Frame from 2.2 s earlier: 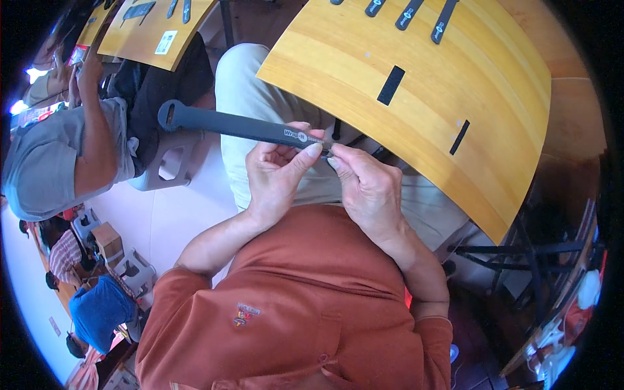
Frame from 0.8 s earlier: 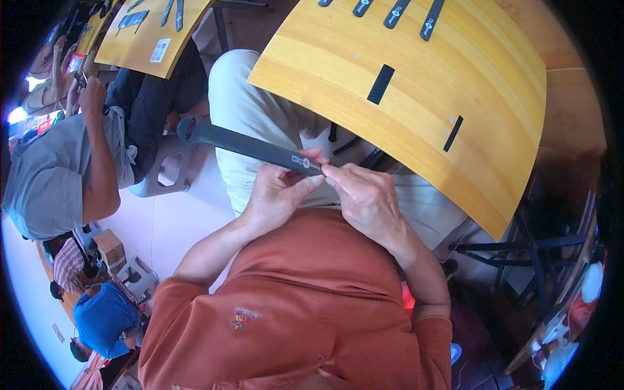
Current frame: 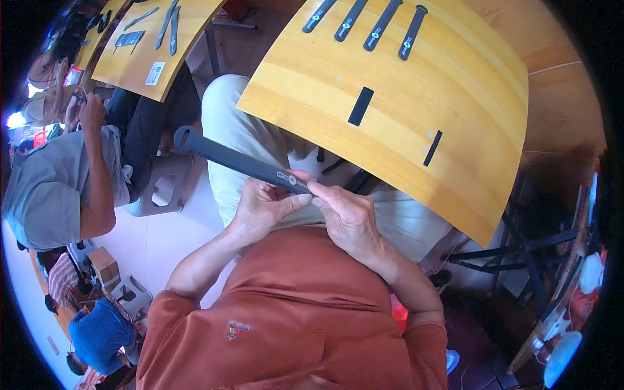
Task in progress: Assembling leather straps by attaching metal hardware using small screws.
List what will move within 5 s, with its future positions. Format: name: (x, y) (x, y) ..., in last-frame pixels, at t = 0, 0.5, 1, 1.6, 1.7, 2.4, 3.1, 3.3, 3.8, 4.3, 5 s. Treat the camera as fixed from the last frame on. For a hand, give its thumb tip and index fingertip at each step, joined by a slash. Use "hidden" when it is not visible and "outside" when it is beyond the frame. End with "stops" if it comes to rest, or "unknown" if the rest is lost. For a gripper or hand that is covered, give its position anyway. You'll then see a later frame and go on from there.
stack of dark gray straps: (242, 163) (246, 173) (270, 177) (308, 196) (301, 194) (261, 165) (251, 149) (266, 138) (247, 135) (252, 139) (251, 143)
dark gray strap with white logo: hidden hidden hidden (337, 200) (334, 200) (534, 56) (443, 41) (442, 39) (439, 43) stops
left hand: (306, 199)/(310, 179) (303, 218)/(304, 204) (286, 243)/(294, 230) (292, 245)/(302, 241) (290, 247)/(300, 243) (259, 225)/(264, 224) (253, 196)/(287, 188) (252, 189)/(287, 183) (281, 194)/(305, 171) (293, 172)/(301, 143) (299, 171)/(299, 144)
right hand: (319, 201)/(311, 181) (325, 220)/(310, 211) (320, 235)/(301, 228) (343, 196)/(345, 195) (356, 185)/(359, 184) (568, 89)/(568, 90) (434, 74)/(438, 71) (431, 72)/(435, 68) (408, 102)/(412, 90) (321, 194)/(325, 181) (328, 195)/(325, 180)

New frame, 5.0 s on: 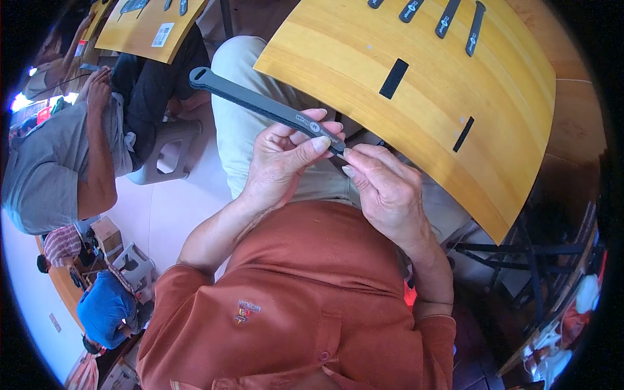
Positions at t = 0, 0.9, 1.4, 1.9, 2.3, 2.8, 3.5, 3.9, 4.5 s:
stack of dark gray straps: (268, 107) (262, 111) (255, 127) (252, 141) (253, 147) (260, 149) (282, 128) (284, 126) (275, 131)
left hand: (322, 141)/(322, 112) (321, 143)/(319, 114) (321, 153)/(317, 124) (321, 157)/(318, 132) (325, 159)/(324, 139) (326, 162)/(325, 140) (331, 156)/(333, 140) stops
right hand: (351, 171)/(351, 154) (348, 167)/(349, 153) (346, 169)/(343, 156) (343, 170)/(341, 149) (346, 172)/(342, 155) (341, 169)/(341, 156) (343, 164)/(343, 156) (348, 168)/(342, 157) (347, 166)/(339, 149)

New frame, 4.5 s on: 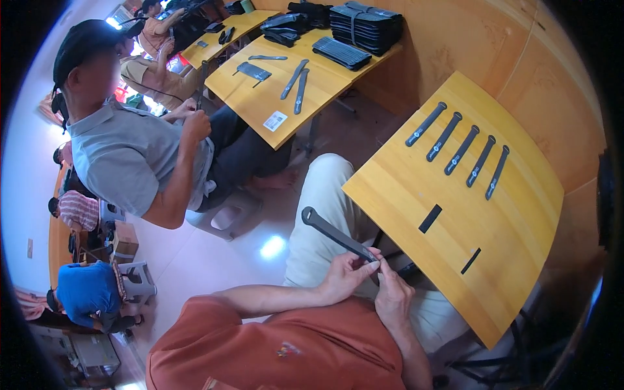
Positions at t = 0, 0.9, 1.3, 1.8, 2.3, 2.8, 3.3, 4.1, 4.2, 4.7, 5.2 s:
stack of dark gray straps: (339, 236) (345, 242) (323, 235) (328, 239) (317, 238) (322, 236) (320, 237) (345, 235) (342, 232) (345, 231) (336, 229)
left hand: (374, 264)/(378, 254) (361, 285)/(370, 273) (359, 278)/(364, 269) (341, 286)/(346, 281) (352, 275)/(357, 270) (359, 272)/(364, 269) (362, 270)/(366, 263) (348, 285)/(355, 278) (351, 286)/(356, 279) (359, 285)/(359, 286) (359, 286)/(360, 285)
right hand: (383, 274)/(381, 261) (379, 289)/(371, 279) (369, 284)/(365, 273) (363, 294)/(352, 281) (367, 282)/(361, 269) (368, 278)/(367, 263) (375, 277)/(370, 263) (368, 290)/(362, 280) (366, 289)/(362, 279) (362, 286)/(362, 281) (363, 282)/(369, 279)

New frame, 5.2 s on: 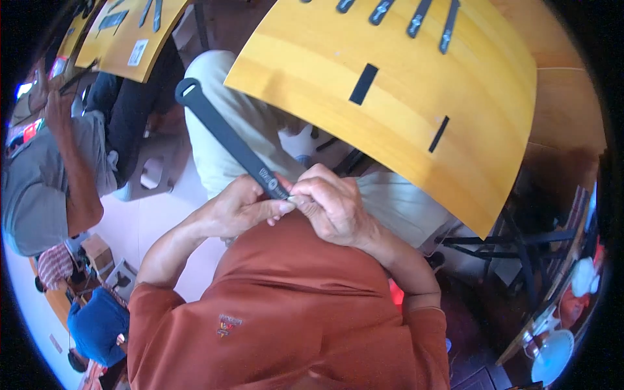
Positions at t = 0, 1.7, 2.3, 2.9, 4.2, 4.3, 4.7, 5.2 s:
stack of dark gray straps: (232, 141) (284, 147) (278, 157) (261, 147) (294, 150) (292, 144) (248, 160) (252, 158)
dark gray strap with white logo: hidden (324, 217) hidden (481, 46) (470, 47) stops
left hand: (291, 206)/(295, 201) (308, 229)/(312, 224) (296, 236)/(304, 230) (301, 217)/(309, 211) (328, 231)/(335, 223) (325, 230)/(334, 225) (318, 200)/(321, 186) (312, 197)/(320, 173)
right hand: (295, 199)/(300, 192) (337, 197)/(340, 200) unknown

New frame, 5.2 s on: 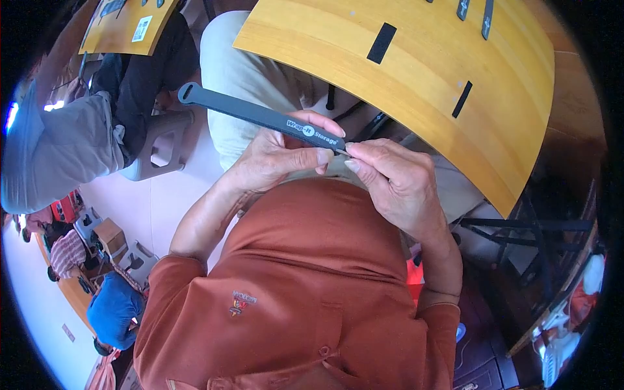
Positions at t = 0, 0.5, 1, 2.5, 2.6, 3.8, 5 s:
stack of dark gray straps: (261, 116) (264, 115) (262, 116) (256, 140) (257, 141) (255, 155) (298, 91)
left hand: (328, 157)/(336, 132) (329, 153)/(337, 131) (329, 152)/(337, 133) (321, 153)/(323, 139) (322, 153)/(324, 139) (325, 161)/(322, 156) (335, 165)/(339, 155)
right hand: (357, 163)/(355, 150) (358, 163)/(355, 150) (357, 162)/(354, 151) (355, 161)/(344, 146) stops

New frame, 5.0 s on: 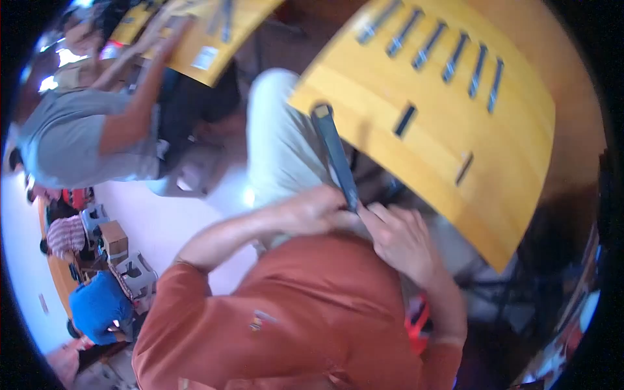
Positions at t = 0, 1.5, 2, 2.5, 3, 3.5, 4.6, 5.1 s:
stack of dark gray straps: (336, 156) (337, 181) (329, 162) (366, 173) (387, 226) (372, 190) (340, 156) (301, 167)
dark gray strap with white logo: hidden hidden hidden (384, 230) (491, 190) (577, 139) (515, 102) (513, 106)
left hand: (356, 220)/(360, 213) (326, 245)/(327, 234) (339, 241)/(338, 233) (332, 243)/(333, 244) (328, 255)/(323, 257) (329, 239)/(327, 244) (347, 236)/(354, 227) (354, 227)/(355, 200)
right hand: (379, 225)/(365, 206) (342, 247)/(341, 239) (348, 230)/(346, 230) (395, 211)/(398, 212) (546, 162)/(542, 159) (589, 147)/(590, 147) (499, 132)/(503, 130) (479, 157)/(485, 147)

